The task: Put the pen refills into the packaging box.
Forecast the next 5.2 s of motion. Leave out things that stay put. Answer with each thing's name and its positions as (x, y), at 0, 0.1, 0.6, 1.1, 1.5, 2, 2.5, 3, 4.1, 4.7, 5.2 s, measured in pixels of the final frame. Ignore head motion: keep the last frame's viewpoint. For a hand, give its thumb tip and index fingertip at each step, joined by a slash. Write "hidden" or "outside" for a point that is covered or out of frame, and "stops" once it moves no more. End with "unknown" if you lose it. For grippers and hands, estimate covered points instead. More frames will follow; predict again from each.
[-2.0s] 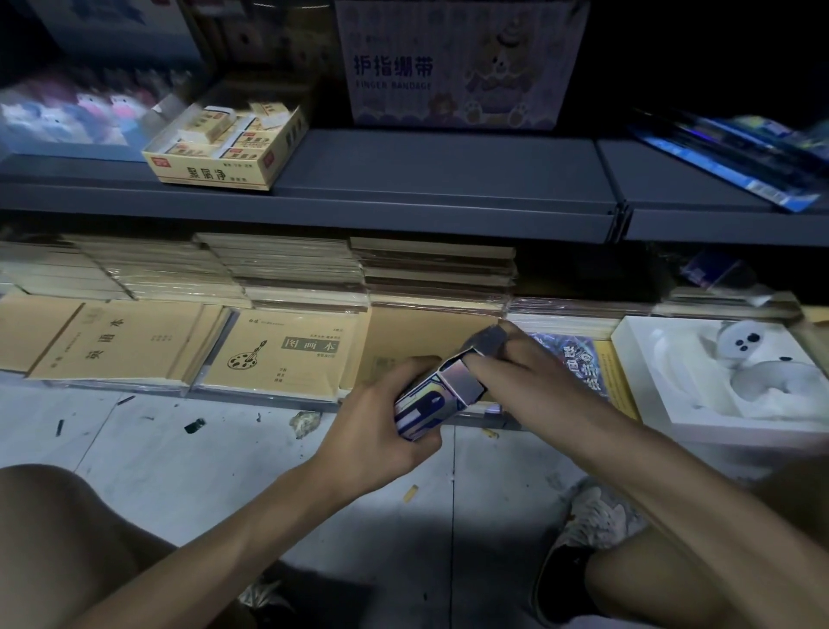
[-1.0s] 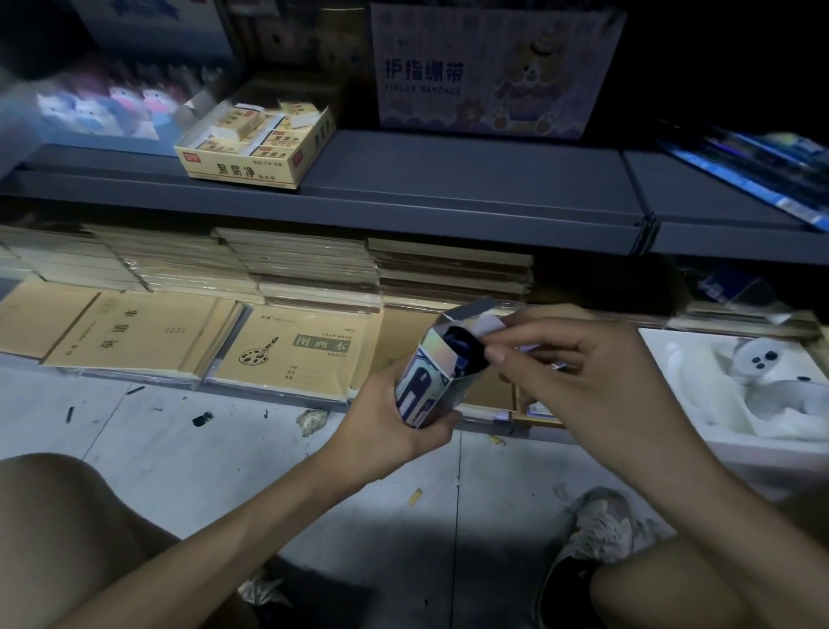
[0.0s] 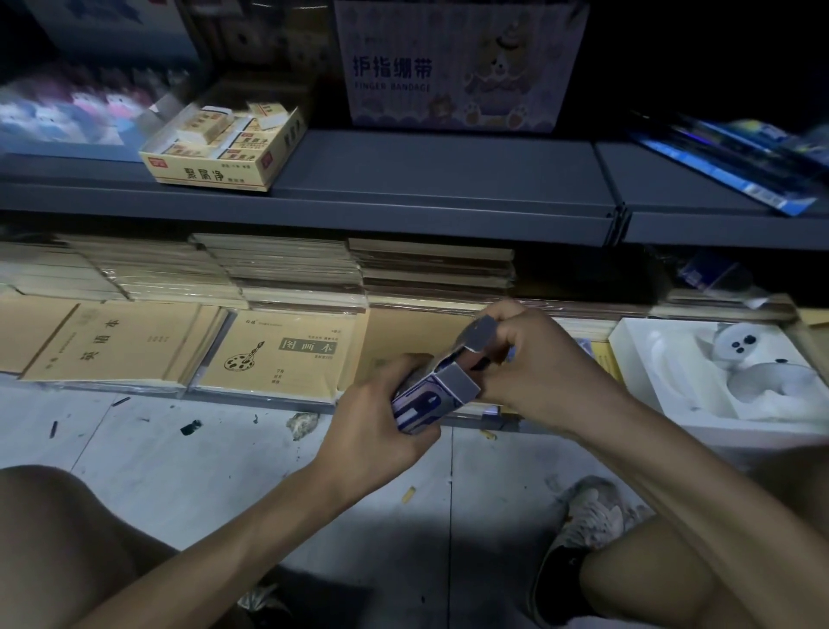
dark holographic pen refill box: (437, 393) (434, 394) (425, 388) (411, 389) (419, 390) (440, 372) (465, 397) (466, 386) (479, 374) (475, 394) (484, 374)
left hand: (437, 421)/(435, 387) (437, 423)/(436, 394) (449, 410)/(435, 365) (444, 394)/(414, 318) (444, 394)/(442, 346) (458, 367)/(442, 301) (481, 333)/(456, 296) (509, 380)/(495, 379) (495, 406)/(473, 309) (508, 409)/(499, 313) (499, 409)/(490, 321)
right hand: (448, 387)/(445, 373) (451, 392)/(444, 382) (471, 336)/(482, 308) (452, 372)/(440, 333) (463, 371)/(440, 343) (458, 343)/(459, 332) (504, 310)/(510, 266) (497, 313)/(475, 312) (490, 350)/(484, 287) (491, 357)/(467, 293) (518, 311)/(472, 290)

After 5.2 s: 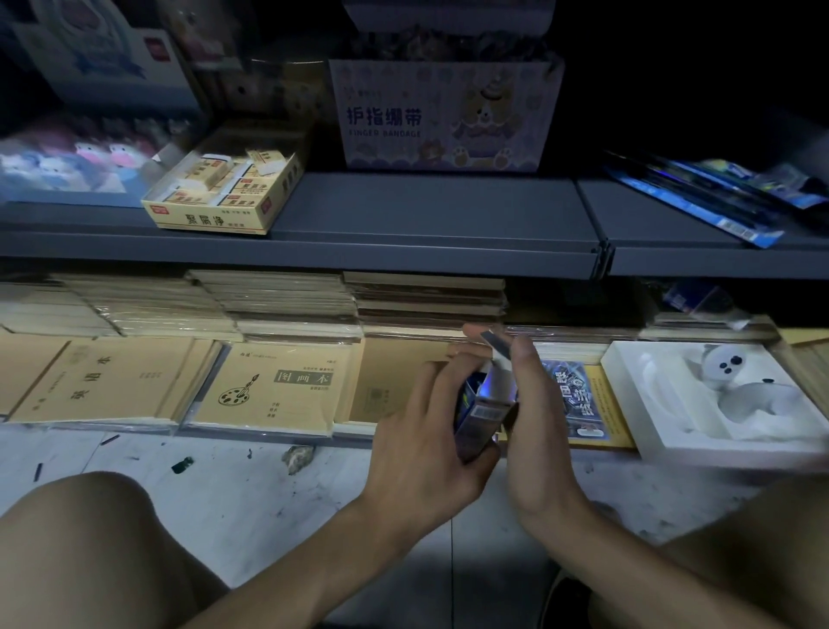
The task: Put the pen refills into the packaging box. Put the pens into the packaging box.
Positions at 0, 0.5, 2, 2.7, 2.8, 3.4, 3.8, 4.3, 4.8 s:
dark holographic pen refill box: (482, 409) (469, 407) (467, 396) (493, 373) (499, 369) (587, 335) (747, 306) outside outside
left hand: (498, 442)/(485, 356) (493, 431)/(468, 343) (468, 425)/(453, 357) (512, 396)/(474, 330) (520, 396)/(483, 329) (624, 348)/(591, 263) (826, 282)/(794, 267) outside outside
right hand: (512, 347)/(467, 327) (500, 357)/(473, 312) (487, 373)/(457, 337) (480, 370)/(487, 325) (489, 364)/(491, 321) (608, 298)/(592, 262) outside outside outside

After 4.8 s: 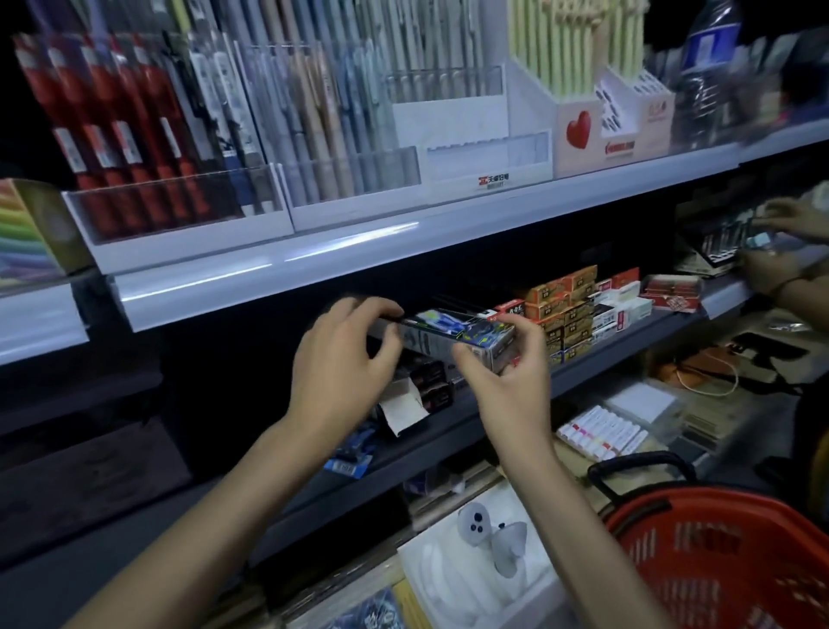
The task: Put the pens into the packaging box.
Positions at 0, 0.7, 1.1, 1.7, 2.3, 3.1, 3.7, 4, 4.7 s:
silver and blue 0.5 gel refill box: (395, 396) (395, 396) (395, 396) (392, 389) (380, 396) (196, 567) (194, 609) (200, 607) outside
single holographic refill packet: hidden hidden hidden hidden hidden hidden (313, 433) (329, 426) (261, 558)
left hand: (390, 327)/(399, 311) (415, 414)/(433, 394) (389, 424)/(400, 404) (346, 444)/(356, 401) (345, 432)/(343, 380) outside/(141, 604) outside outside outside
right hand: (456, 344)/(492, 315) (435, 340)/(471, 320) (445, 358)/(461, 355) (429, 394)/(428, 384) (422, 378)/(411, 364) (261, 483)/(239, 512) (327, 425)/(360, 423) (343, 422)/(363, 415) (322, 517)/(329, 521)

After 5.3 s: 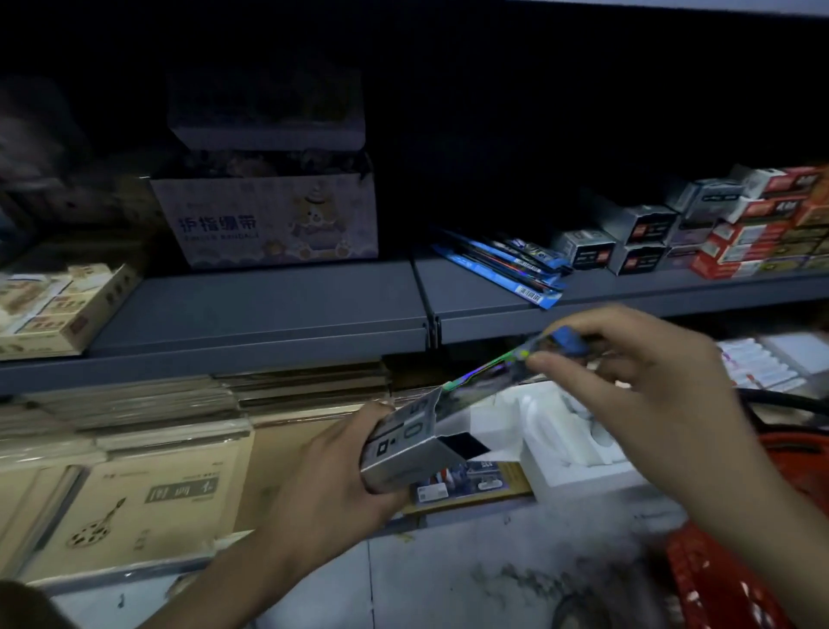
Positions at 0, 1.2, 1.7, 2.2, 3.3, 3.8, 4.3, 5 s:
silver and blue 0.5 gel refill box: (414, 444) (432, 407) (523, 384) (641, 367) (640, 372) (629, 392) (593, 349) (463, 416)
single holographic refill packet: (499, 372) (443, 366) hidden hidden hidden hidden hidden hidden
bunch of blue refill packets: (500, 268) (500, 268) (500, 268) (500, 268) (497, 273) (485, 284) (536, 257) (395, 404)
left hand: (404, 495)/(405, 439) (454, 455)/(422, 405) (481, 382)/(484, 337) (559, 339)/(559, 222) (570, 315)/(541, 282) (520, 304)/(529, 296) (579, 149)/(547, 207) (379, 277)/(381, 314)
right hand: (532, 355)/(544, 355) (489, 334)/(474, 359) (527, 323)/(520, 322) (687, 285)/(652, 286) (678, 290)/(644, 301) (608, 336)/(613, 328) (534, 344)/(563, 300) (398, 424)/(409, 358)

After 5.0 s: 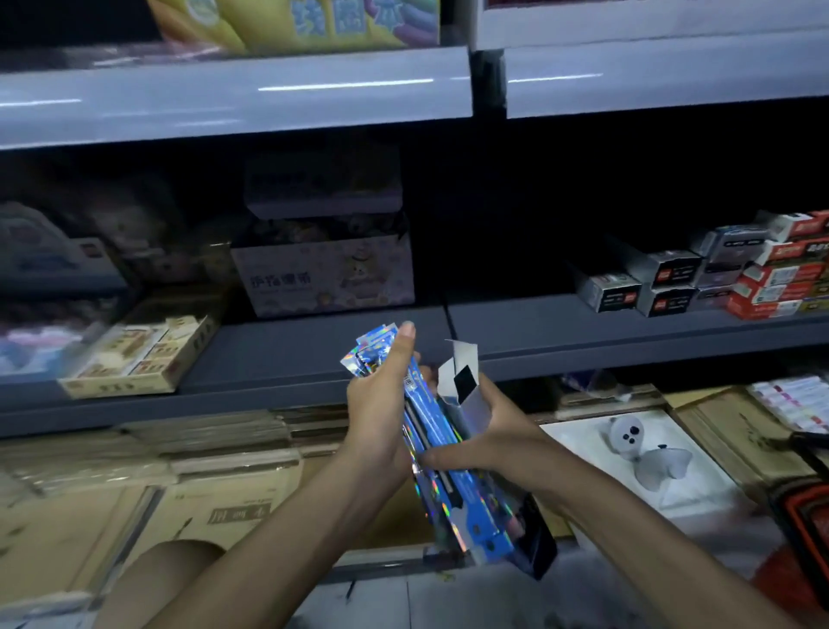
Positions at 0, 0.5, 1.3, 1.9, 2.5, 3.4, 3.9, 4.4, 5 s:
silver and blue 0.5 gel refill box: (490, 454) (477, 469) (459, 448) (376, 319) (364, 326) stops
bunch of blue refill packets: (427, 441) (391, 442) (364, 459) (279, 444) (266, 434) (245, 456) (203, 457) (212, 430) (167, 288)
left hand: (413, 328)/(415, 360) (412, 353)/(404, 370) (354, 366)/(349, 370) (262, 370)/(257, 376) (251, 362)/(241, 374) (290, 387)/(287, 392) (273, 409)/(286, 390) (270, 379)/(252, 384) (223, 269)/(207, 272)
right hand: (430, 459)/(440, 399) (412, 466)/(423, 432) (410, 411)/(420, 378) (330, 327)/(339, 292) (328, 356)/(310, 317) (274, 494)/(293, 484) (264, 496)/(263, 491) (233, 486)/(244, 470) (261, 386)/(275, 332)

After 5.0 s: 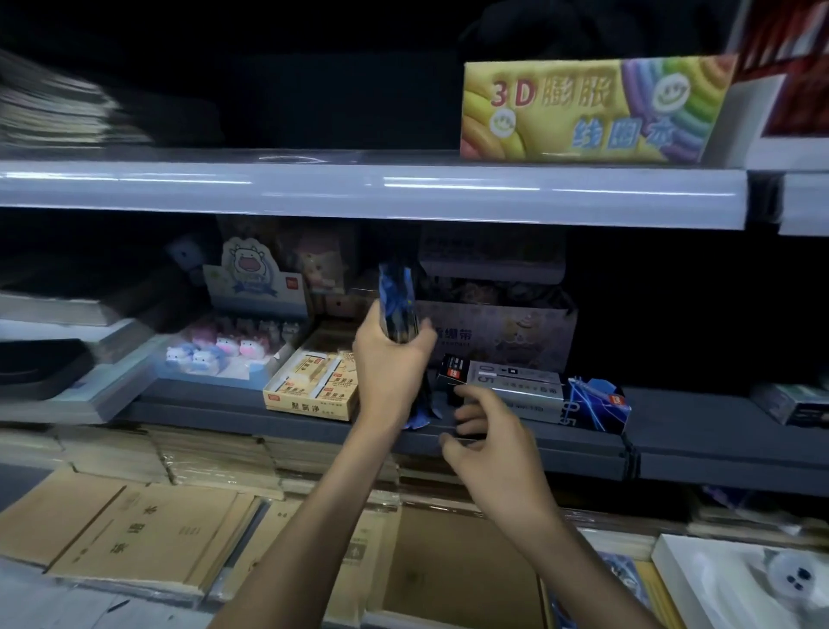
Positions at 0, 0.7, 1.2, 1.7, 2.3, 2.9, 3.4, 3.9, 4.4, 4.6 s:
silver and blue 0.5 gel refill box: (538, 394) (538, 394) (538, 394) (538, 394) (518, 387) (546, 505) (536, 540) (539, 538) (554, 591) outside
bunch of blue refill packets: (402, 335) (364, 365) (351, 459) (414, 504) (430, 466) (456, 497) (473, 536) (482, 538) (496, 575) (503, 608)
left hand: (427, 321)/(418, 323) (386, 335)/(373, 326) (355, 405)/(343, 417) (441, 463)/(422, 428) (462, 429)/(459, 428) (514, 472)/(492, 464) (537, 528)/(525, 501) (554, 527)/(537, 503) (562, 578)/(549, 545) outside/(551, 578)
right hand: (440, 434)/(454, 384) (403, 427)/(408, 396) (526, 448)/(489, 417) (511, 462)/(460, 469) (510, 407)/(526, 357) (531, 492)/(522, 465) (540, 552)/(524, 500) (544, 548)/(526, 500) (596, 545)/(586, 476) (570, 471)/(553, 459)

